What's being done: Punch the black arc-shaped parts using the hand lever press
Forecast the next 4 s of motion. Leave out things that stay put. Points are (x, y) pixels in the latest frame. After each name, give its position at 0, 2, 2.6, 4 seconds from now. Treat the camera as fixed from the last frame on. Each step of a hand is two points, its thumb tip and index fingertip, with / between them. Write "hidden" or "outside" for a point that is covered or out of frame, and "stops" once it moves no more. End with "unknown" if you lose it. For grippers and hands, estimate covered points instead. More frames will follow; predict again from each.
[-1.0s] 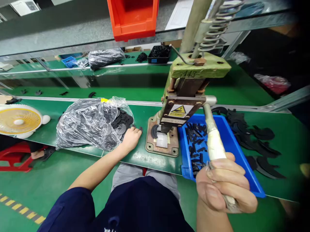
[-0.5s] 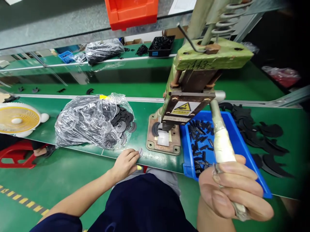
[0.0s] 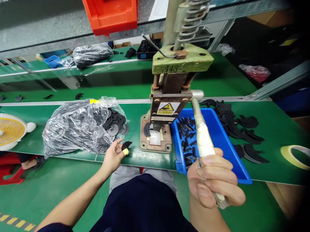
tape-wrapped press lever: (205, 143) (199, 139) (253, 144) (248, 105)
small black arc-shaped part: (126, 145) (150, 128) (150, 126) hidden
flat black arc-shaped plate: (147, 130) (147, 130) (150, 132) (150, 146)
left hand: (128, 151)/(125, 144) (151, 129)/(149, 128) (151, 129)/(146, 126) (142, 155)/(145, 148)
right hand: (201, 179)/(210, 190) (194, 177)/(203, 186) unknown

